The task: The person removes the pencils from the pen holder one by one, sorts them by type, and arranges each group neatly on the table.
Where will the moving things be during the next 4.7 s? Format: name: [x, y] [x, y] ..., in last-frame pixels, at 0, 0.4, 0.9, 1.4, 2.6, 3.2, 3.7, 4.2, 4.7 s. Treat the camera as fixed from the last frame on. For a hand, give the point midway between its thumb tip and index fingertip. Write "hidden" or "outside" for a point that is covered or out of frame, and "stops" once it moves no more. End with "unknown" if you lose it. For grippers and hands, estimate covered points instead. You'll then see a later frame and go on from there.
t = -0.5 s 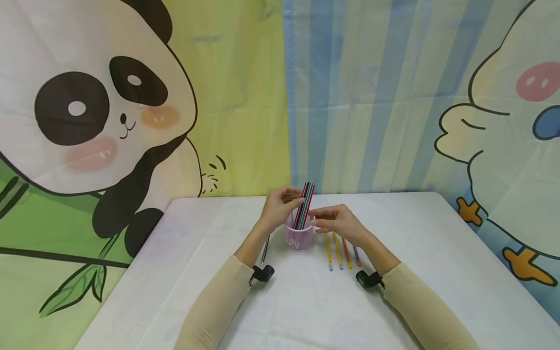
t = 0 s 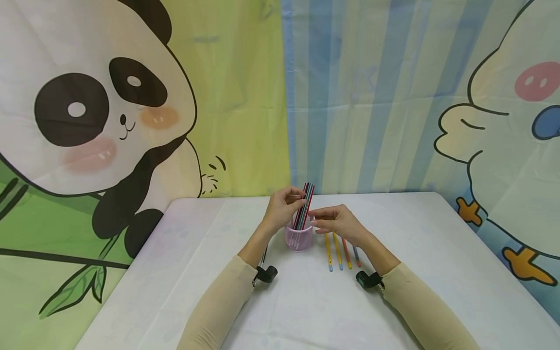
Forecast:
red striped pencil: [300, 206] [300, 206] [297, 206] [296, 203] [275, 182] [260, 191] [252, 202] [247, 214] [245, 225]
left hand: [303, 198] [303, 201] [300, 201] [299, 196] [272, 171] [261, 179] [254, 188] [251, 198] [251, 208]

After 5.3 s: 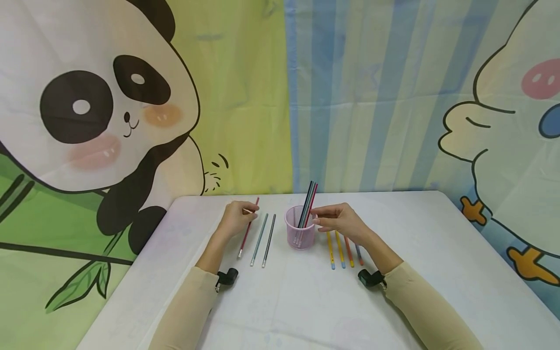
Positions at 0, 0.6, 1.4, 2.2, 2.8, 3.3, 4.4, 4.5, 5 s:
left hand: [255, 213] [255, 217] [257, 222] [256, 225] [256, 225] [256, 220] [282, 196] [286, 195] [301, 194]

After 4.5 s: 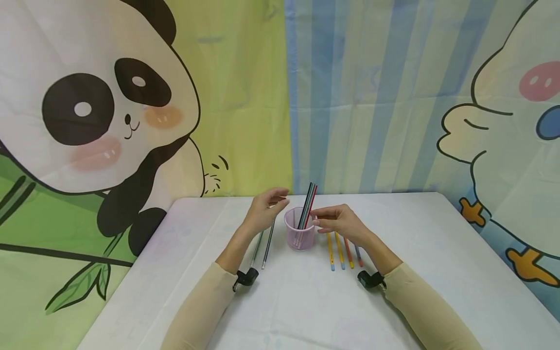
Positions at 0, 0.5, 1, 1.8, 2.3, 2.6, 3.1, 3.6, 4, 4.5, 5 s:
dark blue striped pencil: [304, 206] [304, 206] [305, 206] [303, 205] [299, 203] [298, 200] [275, 184] [248, 189] [242, 201] [241, 210] [237, 225]
left hand: [286, 197] [300, 196] [307, 198] [305, 200] [302, 194] [298, 187] [271, 170] [246, 173] [241, 184] [243, 196] [243, 208]

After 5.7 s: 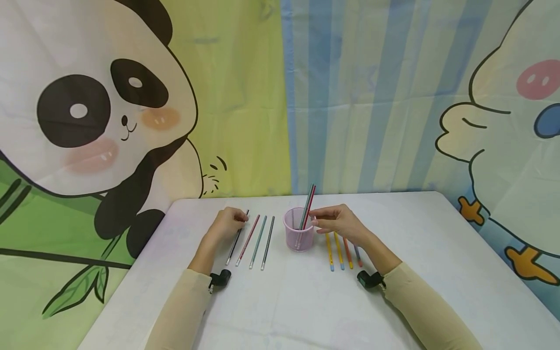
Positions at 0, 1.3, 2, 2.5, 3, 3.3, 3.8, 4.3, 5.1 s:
teal striped pencil: [306, 206] [306, 206] [306, 206] [306, 206] [306, 206] [306, 207] [304, 207] [297, 206] [292, 204]
left hand: [243, 223] [251, 209] [287, 193] [302, 195] [309, 197] [310, 197] [308, 199] [300, 198] [292, 193]

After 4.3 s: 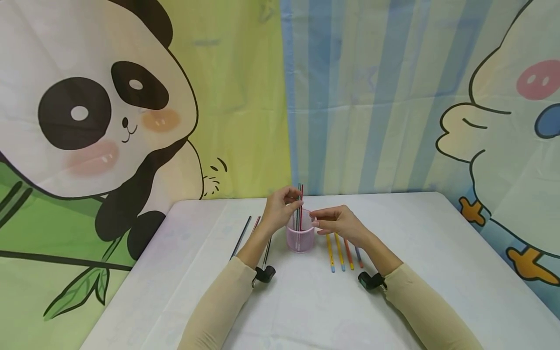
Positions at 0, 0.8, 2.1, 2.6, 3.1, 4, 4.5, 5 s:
teal striped pencil: [297, 207] [292, 205] [263, 187] [252, 194] [242, 201] [233, 211] [229, 226] [227, 233]
left hand: [301, 199] [293, 194] [257, 172] [248, 179] [240, 184] [235, 194] [234, 205] [235, 214]

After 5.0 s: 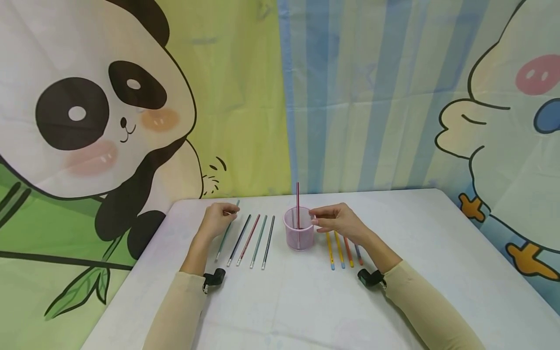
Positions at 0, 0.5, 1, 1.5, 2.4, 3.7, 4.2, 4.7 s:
left hand: [234, 213] [235, 218] [236, 223] [237, 226] [237, 227] [269, 195] [291, 194] [300, 199]

